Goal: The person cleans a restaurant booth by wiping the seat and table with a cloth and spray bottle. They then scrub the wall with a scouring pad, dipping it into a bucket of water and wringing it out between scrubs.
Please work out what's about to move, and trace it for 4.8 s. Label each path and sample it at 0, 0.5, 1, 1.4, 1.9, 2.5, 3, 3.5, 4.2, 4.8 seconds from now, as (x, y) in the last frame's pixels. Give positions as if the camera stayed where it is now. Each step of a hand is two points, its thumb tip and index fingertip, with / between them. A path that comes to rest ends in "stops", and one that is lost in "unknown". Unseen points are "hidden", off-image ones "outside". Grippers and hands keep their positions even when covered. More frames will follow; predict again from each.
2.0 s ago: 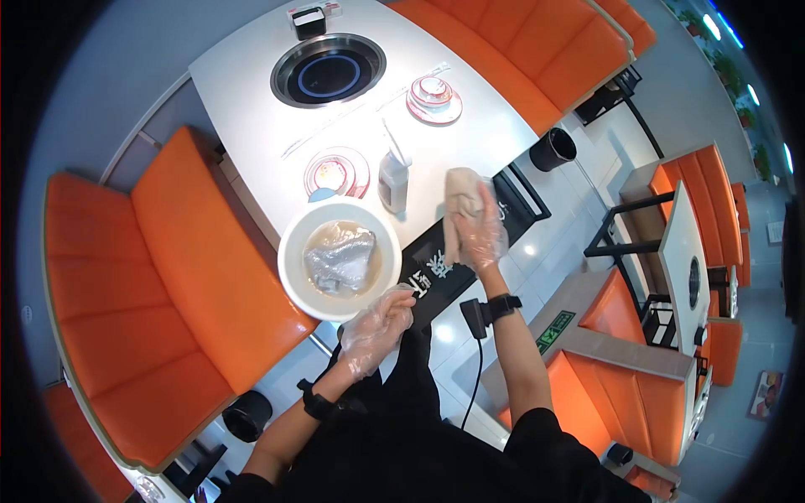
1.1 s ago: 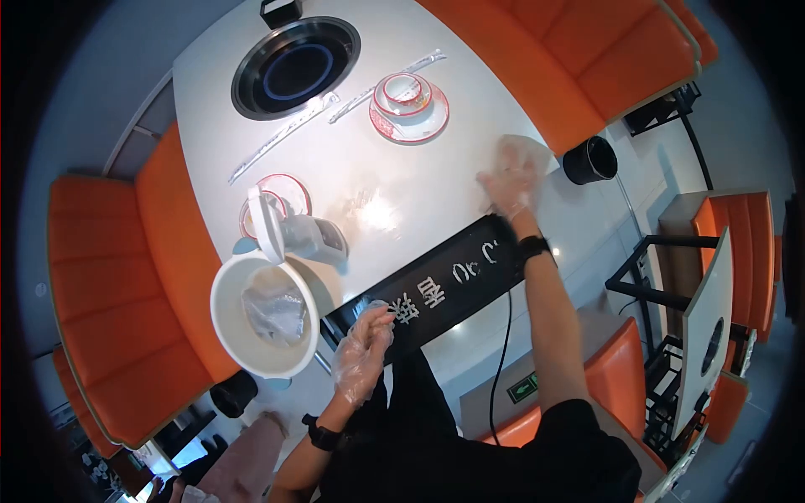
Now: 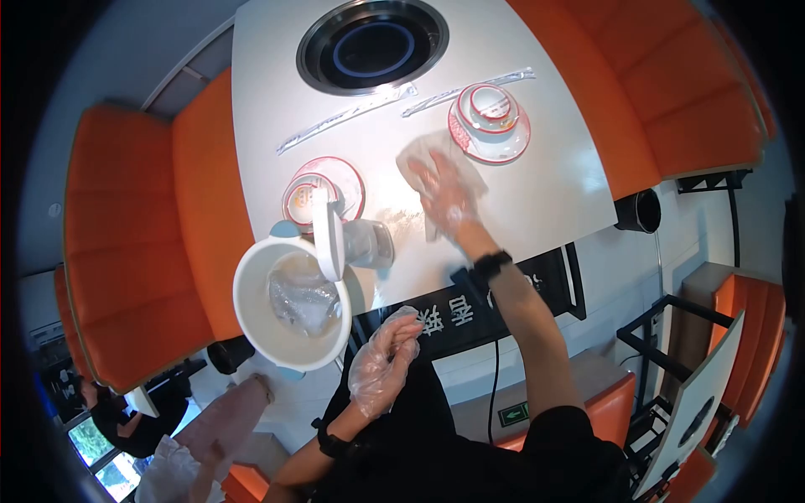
beige cleaning cloth: (438, 174) (444, 241) (320, 382) (217, 355) (259, 331) (272, 347) (251, 393) (232, 418) (208, 426) (202, 426)
white spray bottle: (355, 241) (355, 241) (355, 241) (361, 247) (393, 312) (302, 382) (297, 452) (275, 444) (209, 445) (170, 425)
white basin with blue handles: (292, 303) (292, 303) (292, 303) (292, 303) (294, 309) (299, 318) (276, 375) (249, 404) (215, 418) (193, 409)
silver scouring pad: (303, 299) (303, 299) (303, 299) (303, 299) (314, 305) (307, 302) (291, 367) (259, 394) (221, 413) (197, 406)
left hand: (411, 344)/(413, 317) (397, 359)/(399, 332) (336, 399)/(345, 375) (209, 344)/(223, 336) (254, 318)/(266, 311) (265, 334)/(271, 329) (248, 386)/(251, 377) (228, 415)/(228, 402) (203, 424)/(205, 413) (195, 422)/(200, 419)
right hand: (424, 195)/(413, 162) (447, 272)/(417, 259) (324, 427)/(318, 395) (330, 260)/(394, 213) (367, 306)/(387, 277) (285, 389)/(290, 373) (293, 484)/(283, 466) (269, 453)/(270, 456) (191, 447)/(198, 448) (165, 435)/(162, 426)

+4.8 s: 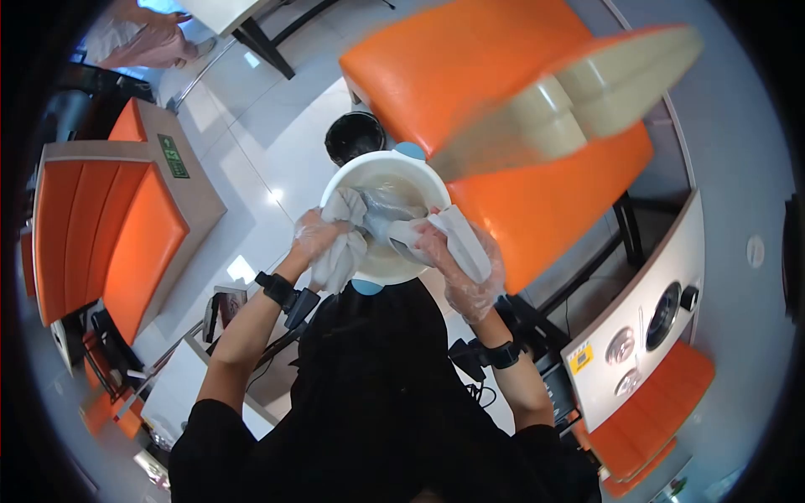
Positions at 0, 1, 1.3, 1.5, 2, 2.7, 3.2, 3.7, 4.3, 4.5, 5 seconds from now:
beige cleaning cloth: (341, 239) (325, 110) (331, 93) (340, 86) (380, 83) (411, 76) (409, 63) (395, 22) (442, 11) (441, 20) (428, 32)
white spray bottle: (434, 241) (392, 56) (396, 43) (406, 50) (445, 58) (474, 62) (477, 59) (511, 71) (503, 97) stops
white basin with blue handles: (385, 218) (367, 109) (367, 101) (375, 97) (408, 105) (429, 104) (423, 105) stops
silver scouring pad: (382, 219) (369, 119) (369, 108) (375, 105) (405, 115) (427, 113) (415, 111) (419, 106) stops
left hand: (352, 227)/(340, 222) (333, 98)/(329, 103) (344, 81)/(333, 84) (354, 73)/(343, 78) (391, 77)/(384, 77) (427, 73)/(422, 77) (419, 63)/(419, 68) (408, 20)/(405, 29) (454, 11)/(447, 20) (453, 21)/(447, 29) (439, 35)/(435, 42)
right hand: (424, 246)/(430, 218) (404, 48)/(410, 53) (422, 34)/(422, 43) (431, 42)/(439, 54) (465, 59)/(469, 70) (496, 62)/(497, 82) (501, 59)/(500, 78) (535, 71)/(532, 81) (499, 89)/(508, 111) (463, 109)/(475, 138) (391, 115)/(383, 128)

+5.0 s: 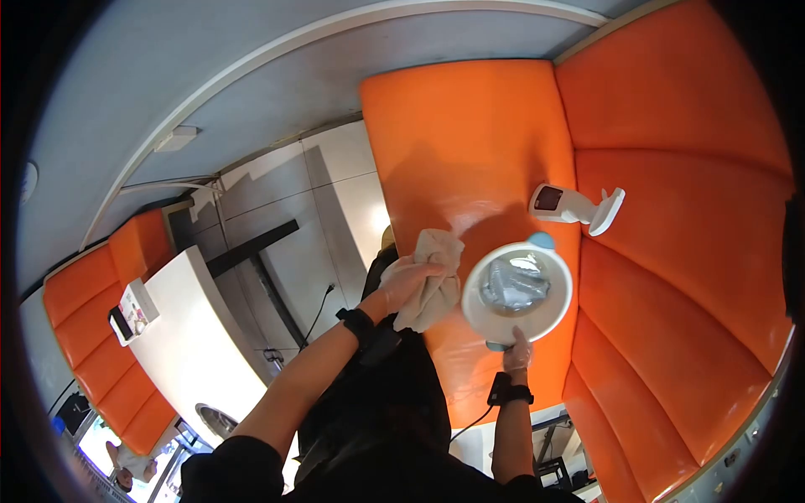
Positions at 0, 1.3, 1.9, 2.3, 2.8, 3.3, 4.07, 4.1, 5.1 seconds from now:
beige cleaning cloth: (430, 279) (325, 185) (369, 117) (406, 112) (384, 125) (393, 136) stops
white basin with blue handles: (517, 293) (494, 137) stops
silver scouring pad: (514, 283) (475, 131) (475, 131) (475, 131) (475, 131) (481, 138) (477, 129) (479, 128) (492, 124)
left hand: (441, 266)/(445, 263) (314, 170)/(317, 162) (386, 128)/(362, 93) (406, 143)/(421, 112) (385, 117)/(388, 92) (396, 124)/(398, 97) (459, 136)/(463, 114) (464, 134)/(469, 113) (437, 135)/(439, 133)
right hand: (519, 325)/(517, 322) (437, 206)/(432, 196) (404, 204)/(415, 165) (409, 209)/(416, 172) (429, 173)/(430, 141) (486, 157)/(498, 135) (479, 125)/(496, 112) (478, 124)/(493, 116) (473, 116)/(492, 110)

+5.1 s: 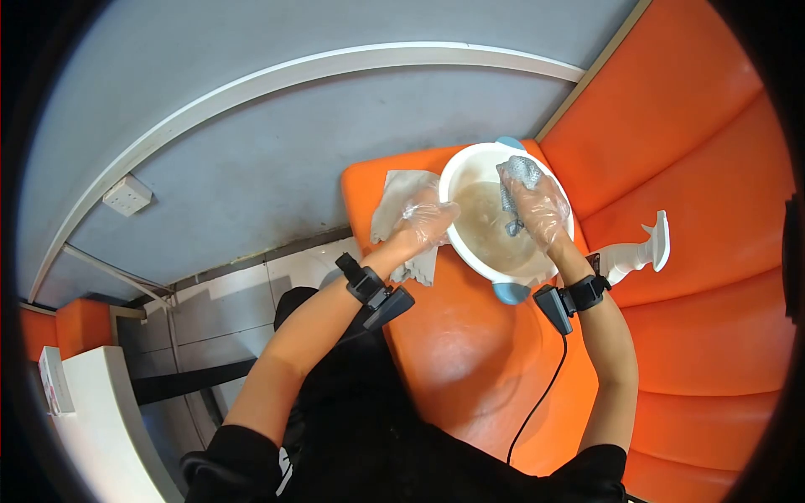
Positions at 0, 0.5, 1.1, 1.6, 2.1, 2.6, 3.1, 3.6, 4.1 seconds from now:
silver scouring pad: (518, 185) (505, 183) (496, 191) (487, 176) (469, 166) (475, 171) (270, 121) (274, 122) (291, 109)
left hand: (459, 205)/(457, 209) (445, 184)/(429, 155) (501, 206)/(497, 159) (494, 193)/(494, 157) (483, 172)/(472, 144) (476, 189)/(480, 151) (261, 145)/(284, 120) (266, 149)/(279, 124) (277, 138)/(295, 116)
right hand: (501, 173)/(513, 172) (494, 178)/(504, 165) (509, 169)/(495, 164) (490, 186)/(487, 178) (494, 184)/(493, 161) (475, 202)/(478, 175) (328, 180)/(334, 148) (337, 172)/(340, 162) (331, 192)/(330, 183)

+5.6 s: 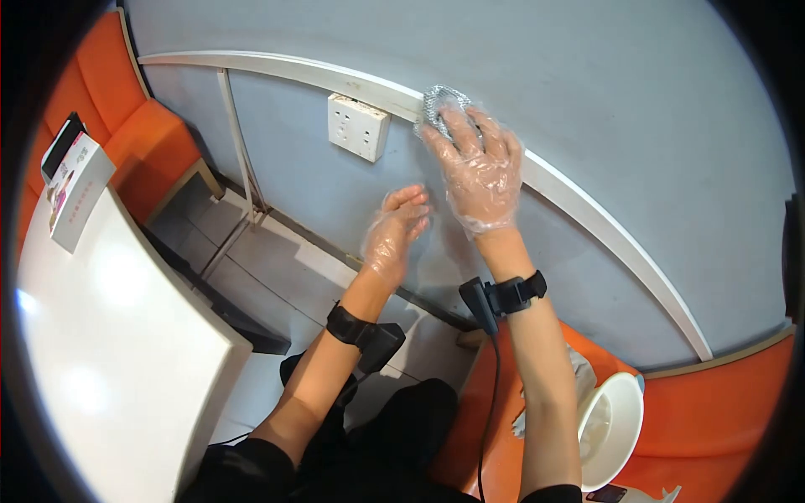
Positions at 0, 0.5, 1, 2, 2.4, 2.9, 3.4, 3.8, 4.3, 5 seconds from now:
silver scouring pad: (448, 111) (424, 98) (408, 88) (526, 160) (492, 133) (484, 123) (544, 187) (501, 194) (449, 160) (404, 209)
left hand: (422, 207)/(419, 189) (414, 207)/(411, 189) (407, 205)/(405, 191) (419, 216)/(418, 203) (428, 220)/(428, 207) (440, 228)/(439, 213) (450, 236)/(448, 222) (422, 225)/(417, 210) (375, 210)/(366, 197) (334, 207)/(331, 193)
right hand: (458, 159)/(436, 130) (432, 138)/(414, 120) (413, 131)/(396, 108) (521, 192)/(514, 162) (493, 174)/(483, 147) (480, 161)/(473, 137) (528, 210)/(539, 186) (499, 222)/(497, 202) (446, 192)/(435, 167) (399, 229)/(390, 216)

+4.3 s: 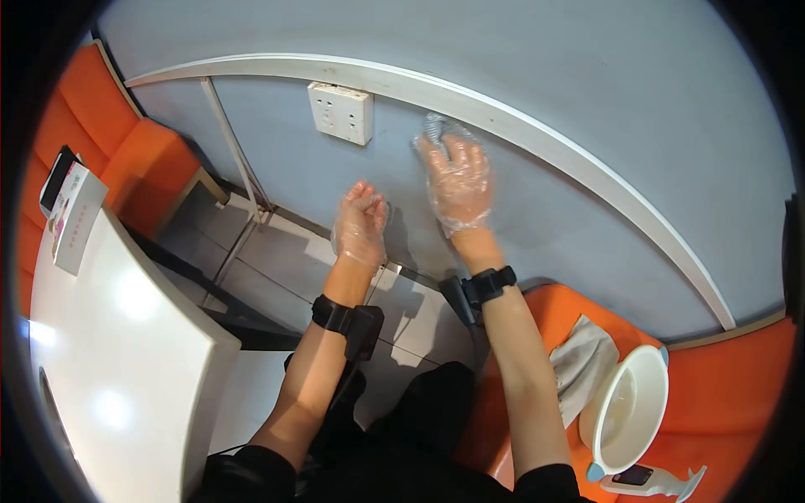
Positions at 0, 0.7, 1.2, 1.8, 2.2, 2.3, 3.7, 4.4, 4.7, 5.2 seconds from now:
silver scouring pad: (439, 133) (403, 190) (404, 209) (491, 265) (368, 197) (347, 189) (462, 204) (497, 207) (464, 149) (443, 138)
left hand: (371, 194)/(362, 182) (329, 195)/(325, 183) (347, 193)/(343, 184) (501, 278)/(504, 238) (374, 187)/(356, 184) (352, 176)/(334, 175) (460, 203)/(448, 190) (478, 220)/(499, 214) (463, 166)/(472, 142) (436, 149)/(445, 125)
right hand: (441, 167)/(425, 141) (400, 211)/(390, 199) (398, 229)/(399, 214) (522, 265)/(491, 248) (536, 281)/(514, 265) (540, 282)/(519, 267) (507, 283)/(497, 274) unknown

